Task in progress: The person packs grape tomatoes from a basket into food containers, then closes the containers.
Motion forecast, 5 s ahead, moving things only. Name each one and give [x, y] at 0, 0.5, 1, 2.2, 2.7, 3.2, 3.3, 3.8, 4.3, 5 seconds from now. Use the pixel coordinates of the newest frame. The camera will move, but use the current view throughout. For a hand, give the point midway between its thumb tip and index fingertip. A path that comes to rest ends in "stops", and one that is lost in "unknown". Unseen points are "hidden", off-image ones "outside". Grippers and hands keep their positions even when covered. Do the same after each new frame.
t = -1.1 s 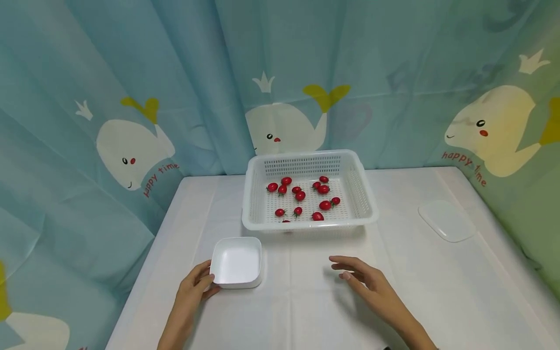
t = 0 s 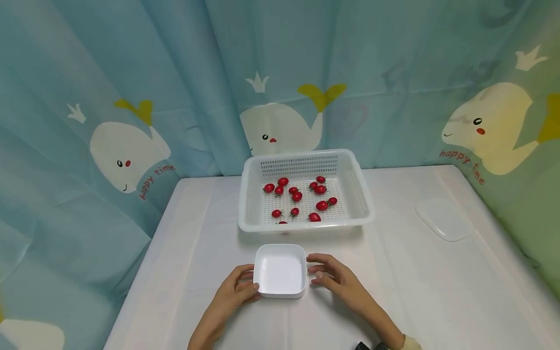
white square food container: [281, 270] [299, 268] [310, 266] [314, 263] stops
left hand: [258, 277] [278, 275] [288, 273] [285, 261] [277, 245] [271, 222] [272, 217] [282, 208] [285, 213] [278, 215]
right hand: [312, 267] [323, 257] [330, 252] [336, 251] stops

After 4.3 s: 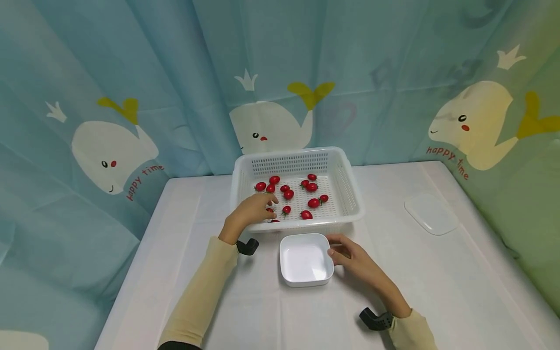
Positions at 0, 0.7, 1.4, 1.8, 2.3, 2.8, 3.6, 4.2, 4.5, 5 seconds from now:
red grape tomato: hidden [269, 211] [274, 201] [276, 211] [288, 229] [301, 257] [312, 269] [315, 275] stops
left hand: [277, 211] [269, 214] [277, 205] [279, 214] [290, 232] [302, 259] [313, 272] [316, 279] [315, 279] [314, 274]

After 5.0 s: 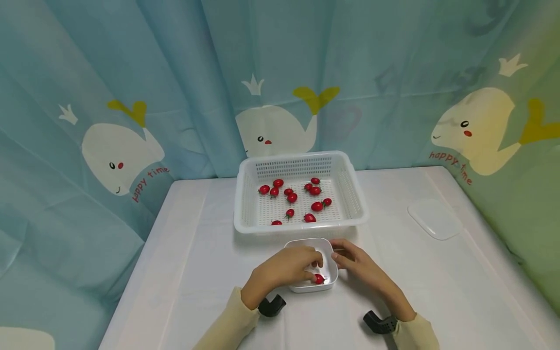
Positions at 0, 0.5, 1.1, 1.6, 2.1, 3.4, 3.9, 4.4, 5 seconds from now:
left hand: [317, 276] [321, 263] [324, 219] [329, 204] [324, 209] [324, 204] [324, 208] [324, 208] [322, 203]

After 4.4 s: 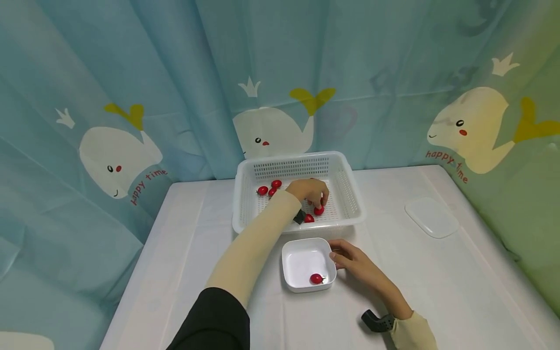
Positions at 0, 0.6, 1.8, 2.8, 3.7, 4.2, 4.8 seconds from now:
red grape tomato: hidden hidden [317, 191] [322, 181] [327, 220] [332, 251] [324, 269]
left hand: [322, 209] [320, 203] [314, 193] [323, 182] [331, 224] [336, 256] [326, 274]

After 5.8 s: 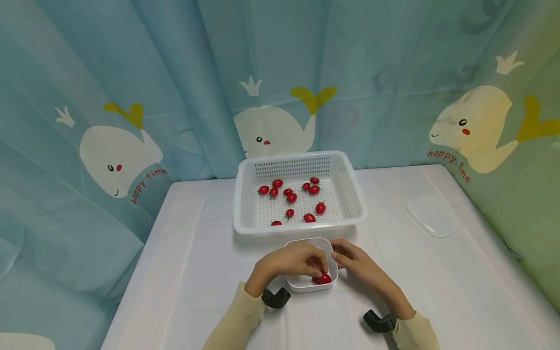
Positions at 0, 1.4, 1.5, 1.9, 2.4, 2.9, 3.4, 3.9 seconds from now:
left hand: [322, 276] [323, 277] [322, 275] [321, 265] [310, 244] [311, 219] [314, 209] [317, 215]

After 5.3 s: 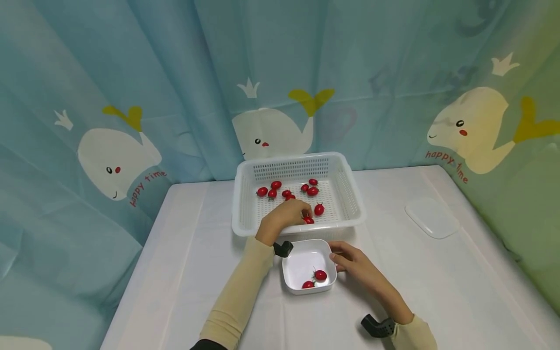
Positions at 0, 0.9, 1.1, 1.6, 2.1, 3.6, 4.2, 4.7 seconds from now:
red grape tomato: [308, 220] [311, 209] [313, 204] [313, 203] [312, 212] [319, 232] [322, 257] [318, 267]
left hand: [309, 223] [312, 211] [314, 206] [314, 205] [314, 213] [321, 235] [324, 259] [322, 271]

